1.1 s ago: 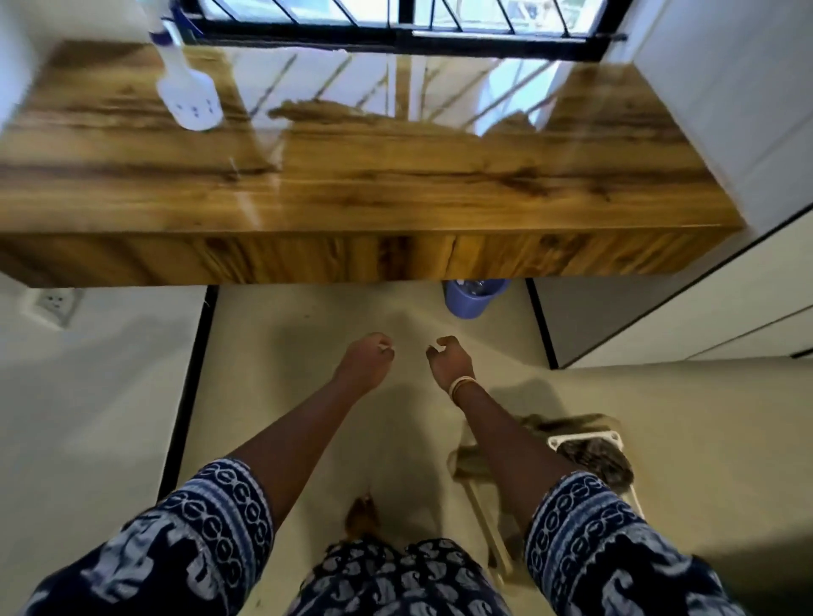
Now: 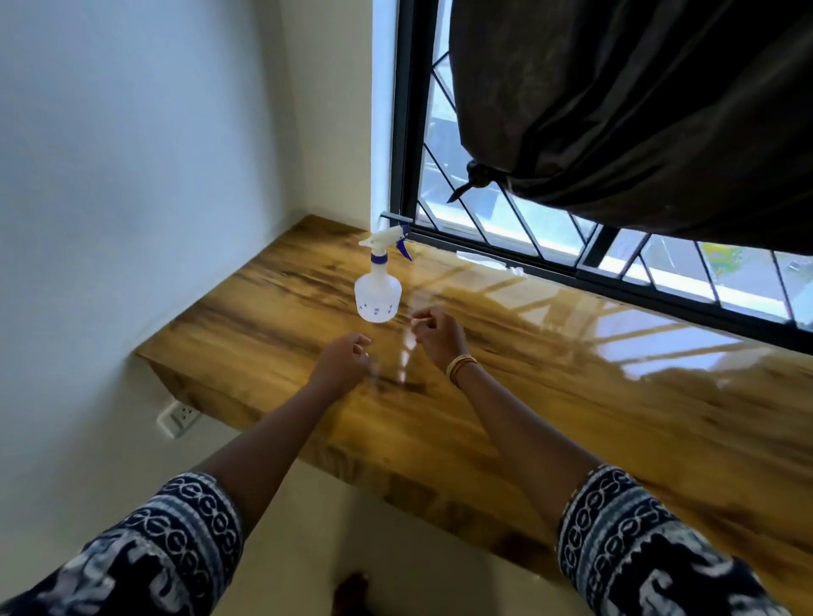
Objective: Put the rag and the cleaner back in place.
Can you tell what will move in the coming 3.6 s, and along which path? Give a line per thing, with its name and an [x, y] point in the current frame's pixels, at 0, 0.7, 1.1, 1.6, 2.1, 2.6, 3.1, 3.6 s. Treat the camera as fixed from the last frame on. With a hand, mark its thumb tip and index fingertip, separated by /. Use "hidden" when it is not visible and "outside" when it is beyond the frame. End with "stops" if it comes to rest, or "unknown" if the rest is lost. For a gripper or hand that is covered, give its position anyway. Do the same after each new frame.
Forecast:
white spray bottle with blue trigger: [379, 285] [376, 283] [385, 309] [433, 440] outside outside outside outside
left hand: [360, 351]/[365, 341] [357, 298]/[355, 294] [351, 324]/[355, 308] [367, 464]/[374, 437] outside outside outside outside
right hand: [413, 319]/[414, 314] [362, 277]/[372, 275] [373, 300]/[383, 297] [423, 428]/[430, 423] outside outside outside outside

